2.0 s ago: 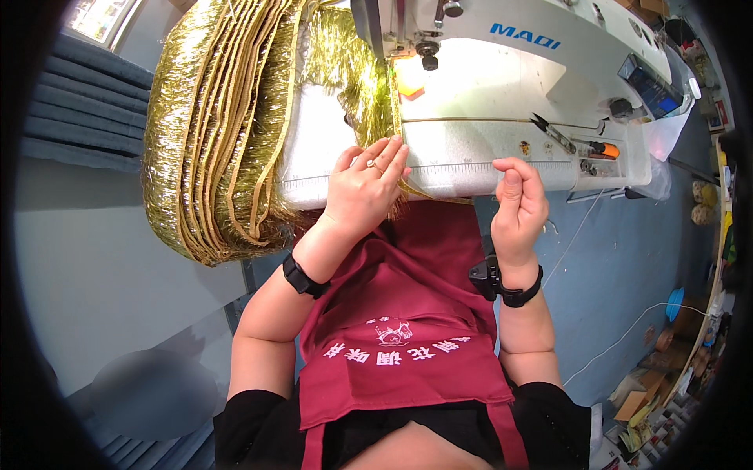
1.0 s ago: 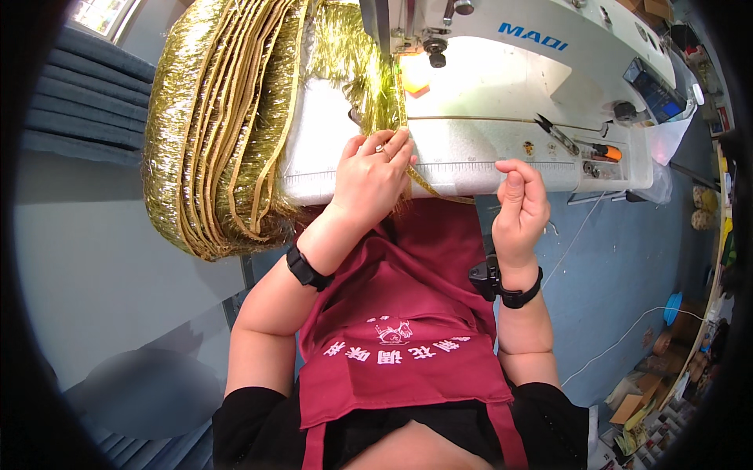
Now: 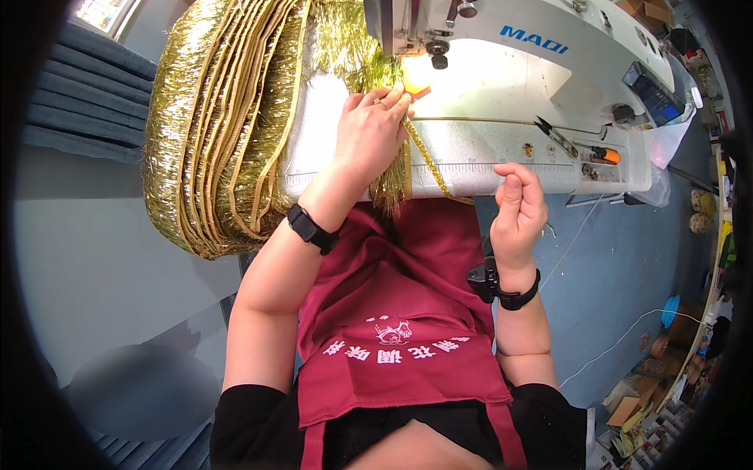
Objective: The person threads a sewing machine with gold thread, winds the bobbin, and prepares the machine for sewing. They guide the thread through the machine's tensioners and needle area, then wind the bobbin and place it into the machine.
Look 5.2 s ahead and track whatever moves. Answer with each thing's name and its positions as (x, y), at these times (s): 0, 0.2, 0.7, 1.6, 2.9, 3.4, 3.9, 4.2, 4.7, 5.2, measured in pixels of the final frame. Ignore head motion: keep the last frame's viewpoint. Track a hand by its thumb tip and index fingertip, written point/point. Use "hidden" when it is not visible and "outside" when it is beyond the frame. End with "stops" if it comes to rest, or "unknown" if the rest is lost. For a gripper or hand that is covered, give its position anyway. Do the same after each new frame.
gold tinsel fringe strip: (376, 73) (379, 85) (381, 106) (382, 105) (377, 85) (356, 136) stops
narrow gold sequin ribbon: (427, 159) (425, 166) (420, 193) (420, 186) (423, 164) (424, 150) stops
thin sewing thread: hidden hidden hidden hidden hidden hidden (370, 20) (344, 60) (428, 63) (413, 99)
left hand: (402, 118)/(408, 98) (402, 136)/(409, 114) (408, 173)/(410, 152) (405, 165)/(412, 146) (404, 134)/(410, 112) (397, 55)/(390, 33) (351, 26)/(351, 30) (336, 59)/(339, 66) (370, 82)/(364, 64) (372, 87)/(361, 96)

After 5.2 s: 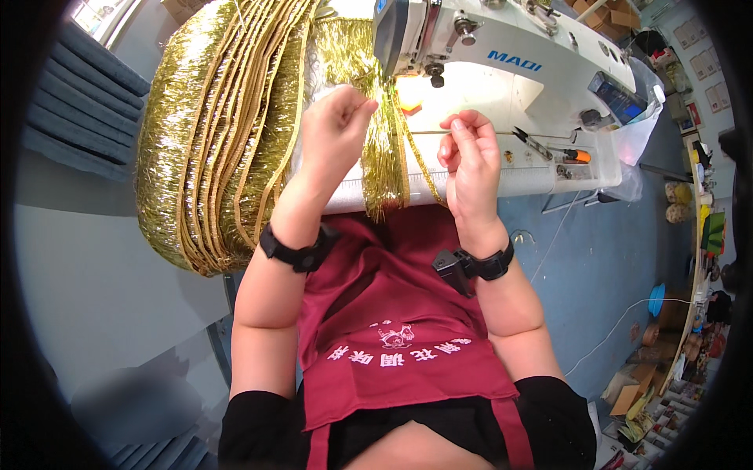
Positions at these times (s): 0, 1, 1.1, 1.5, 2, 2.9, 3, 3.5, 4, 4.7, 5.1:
thin sewing thread: (412, 114) (392, 90) (393, 89) (421, 86) (426, 92) (426, 86) (431, 87) (416, 93) (409, 97) (402, 132) (392, 126)
left hand: (375, 104)/(364, 112) (348, 163)/(350, 146) (351, 121)/(353, 99) (419, 80)/(411, 72) (421, 68)/(415, 65) (418, 75)/(412, 71) (422, 70)/(416, 66) (396, 83)/(393, 81) (394, 98)/(391, 96) (398, 130)/(412, 135) (386, 122)/(400, 145)
right hand: (456, 119)/(455, 112) (404, 94)/(387, 91) (405, 91)/(389, 89) (423, 101)/(423, 100) (431, 120)/(432, 117) (435, 100)/(427, 104) (439, 108)/(430, 111) (440, 109)/(431, 111) (423, 101)/(416, 105) (413, 142)/(410, 124) (631, 194)/(630, 190)

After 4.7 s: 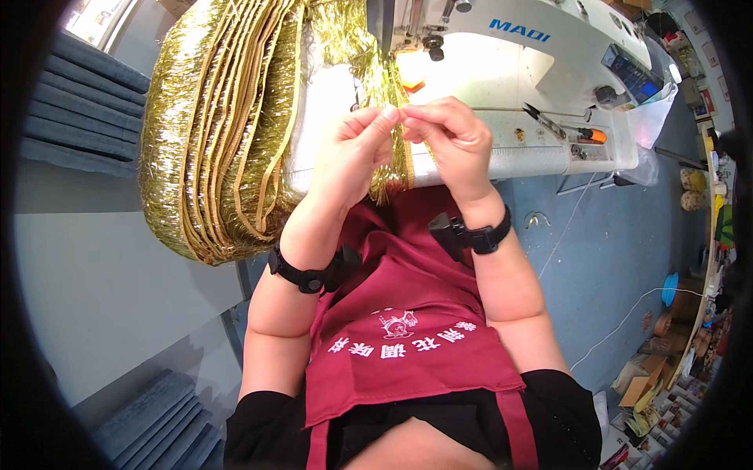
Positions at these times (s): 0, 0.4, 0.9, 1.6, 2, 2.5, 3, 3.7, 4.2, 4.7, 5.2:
thin sewing thread: (400, 110) (389, 104) (372, 94) (396, 64) (392, 63) (399, 68) (379, 67) (417, 78) (421, 67) (429, 82) (430, 87)
left hand: (395, 108)/(411, 113) (382, 100)/(399, 124) (371, 93)/(380, 115) (391, 83)/(395, 106) (385, 83)/(389, 106) (392, 83)/(397, 106) (373, 80)/(377, 102) (406, 96)/(401, 114) (398, 86)/(399, 57) (418, 78)/(404, 55) (414, 87)/(394, 51)
right hand: (412, 120)/(408, 102) (649, 179)/(647, 174) (405, 52)/(386, 56) (403, 41)/(395, 55) (399, 40)/(390, 54) (406, 52)/(406, 62) (385, 54)/(384, 59) (428, 61)/(426, 68) (439, 67)/(438, 73) (426, 81)/(430, 89) (435, 84)/(435, 90)

